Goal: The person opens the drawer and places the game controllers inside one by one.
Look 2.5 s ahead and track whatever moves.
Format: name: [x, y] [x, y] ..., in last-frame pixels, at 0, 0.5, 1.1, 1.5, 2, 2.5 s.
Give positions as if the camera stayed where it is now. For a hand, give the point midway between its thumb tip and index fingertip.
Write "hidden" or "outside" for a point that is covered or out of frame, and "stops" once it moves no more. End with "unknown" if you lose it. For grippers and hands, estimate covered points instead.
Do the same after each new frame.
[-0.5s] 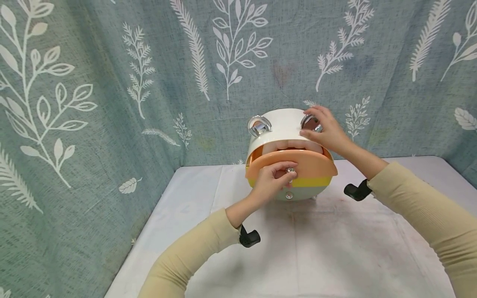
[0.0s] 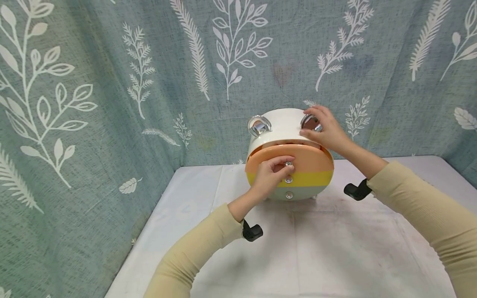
left hand: [286, 164] [287, 158] [286, 157] [284, 170] [282, 179] unknown

